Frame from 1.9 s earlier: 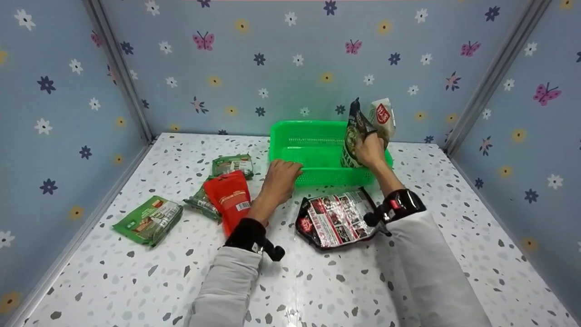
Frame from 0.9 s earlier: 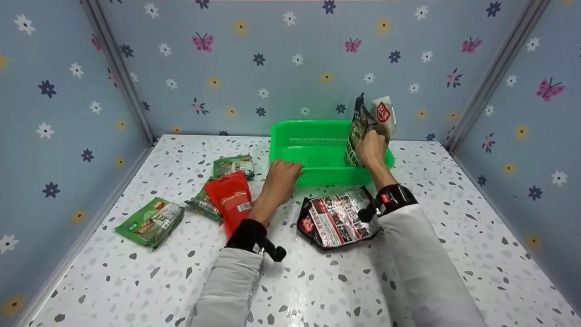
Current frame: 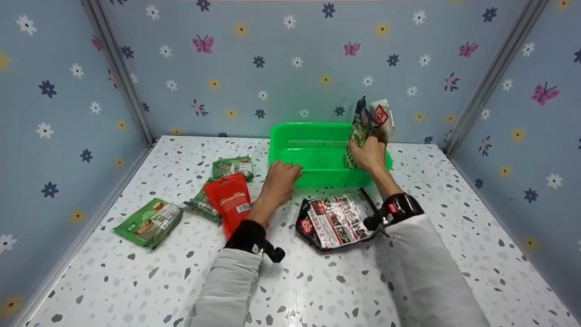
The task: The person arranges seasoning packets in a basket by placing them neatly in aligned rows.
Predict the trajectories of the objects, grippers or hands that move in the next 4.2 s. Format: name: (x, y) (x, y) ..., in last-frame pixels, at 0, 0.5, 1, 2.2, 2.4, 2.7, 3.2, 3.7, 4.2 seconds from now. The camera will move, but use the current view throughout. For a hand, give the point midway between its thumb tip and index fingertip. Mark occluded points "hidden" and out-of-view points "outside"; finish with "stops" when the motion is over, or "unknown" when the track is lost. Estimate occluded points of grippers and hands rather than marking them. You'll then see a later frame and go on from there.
black and red seasoning packet: (337, 221) (337, 221) (337, 221) (337, 221) (337, 222) (338, 224) (344, 228) (349, 228) (354, 225)
right hand: (348, 141) (356, 134) (357, 144) (317, 195) (318, 200) (319, 203) (322, 202) (330, 198) (338, 193)

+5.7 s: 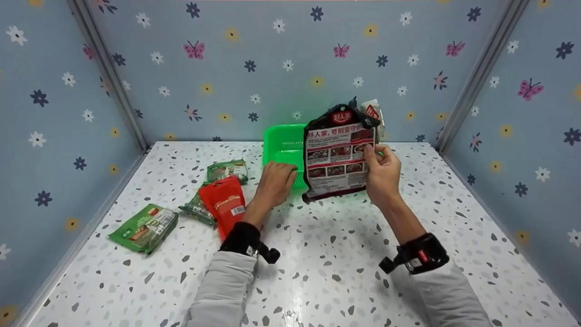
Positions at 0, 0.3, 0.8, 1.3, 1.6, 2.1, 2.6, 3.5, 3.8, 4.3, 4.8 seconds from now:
black and red seasoning packet: (340, 153) (344, 150) (348, 145) (349, 144) (349, 144) (346, 142) (325, 126) (340, 140) (342, 143) (341, 142) (345, 138)
left hand: (291, 165) (293, 150) (314, 148) (332, 162) (333, 163) (329, 159) (310, 146) (309, 145) (315, 148) (316, 149) (321, 149)
right hand: (359, 143) (364, 140) (370, 138) (370, 137) (370, 138) (368, 136) (362, 135) (329, 141) (337, 138) (340, 139) (344, 138)

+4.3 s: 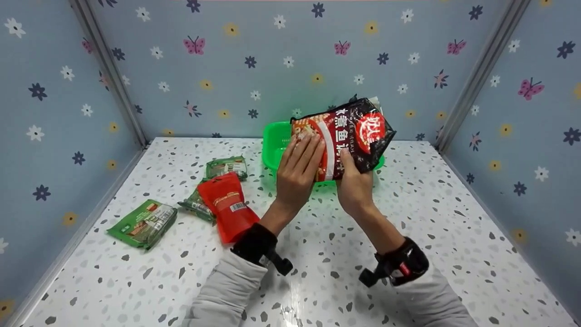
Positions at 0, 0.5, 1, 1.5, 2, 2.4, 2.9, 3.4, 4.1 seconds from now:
black and red seasoning packet: (341, 139) (345, 135) (364, 127) (380, 122) (380, 121) (379, 121) (369, 121) (349, 118) (333, 129)
left hand: (316, 146) (321, 146) (318, 151) (302, 147) (293, 161) (289, 165) stops
right hand: (340, 136) (345, 135) (362, 128) (382, 121) (381, 121) (378, 121) (364, 121) (342, 119) (327, 131)

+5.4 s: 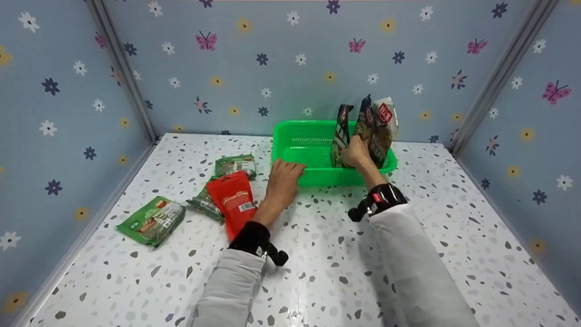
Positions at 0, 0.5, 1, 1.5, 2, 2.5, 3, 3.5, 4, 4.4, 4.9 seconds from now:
right hand: (341, 140) (336, 149) (337, 151) (340, 141) (342, 133) (340, 137) (336, 140) (338, 147) (342, 148) stops

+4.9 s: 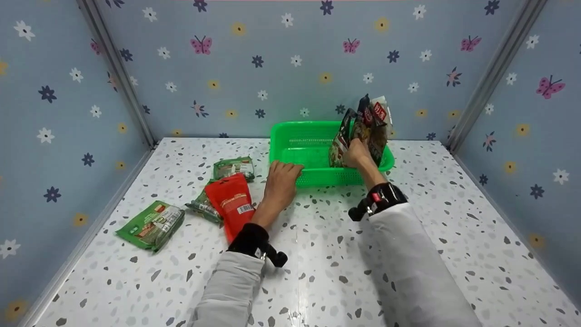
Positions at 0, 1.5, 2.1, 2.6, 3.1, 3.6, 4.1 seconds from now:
left hand: (296, 166) (297, 166) (297, 166) (296, 166) (296, 166) (296, 163) (273, 158)
right hand: (341, 151) (339, 131) (346, 141) (318, 163) stops

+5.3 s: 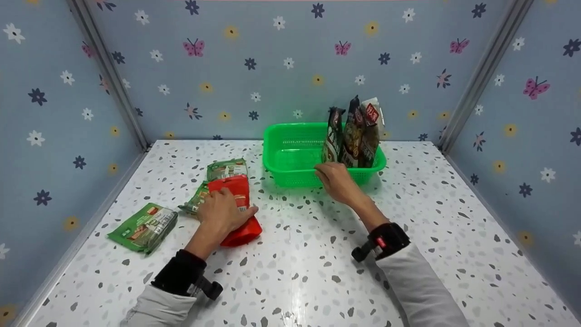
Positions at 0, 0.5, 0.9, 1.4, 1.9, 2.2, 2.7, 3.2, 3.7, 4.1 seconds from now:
red seasoning pouch: (236, 209) (244, 208) (240, 198) (236, 187) (262, 159) (284, 149) (319, 151) (322, 154) stops

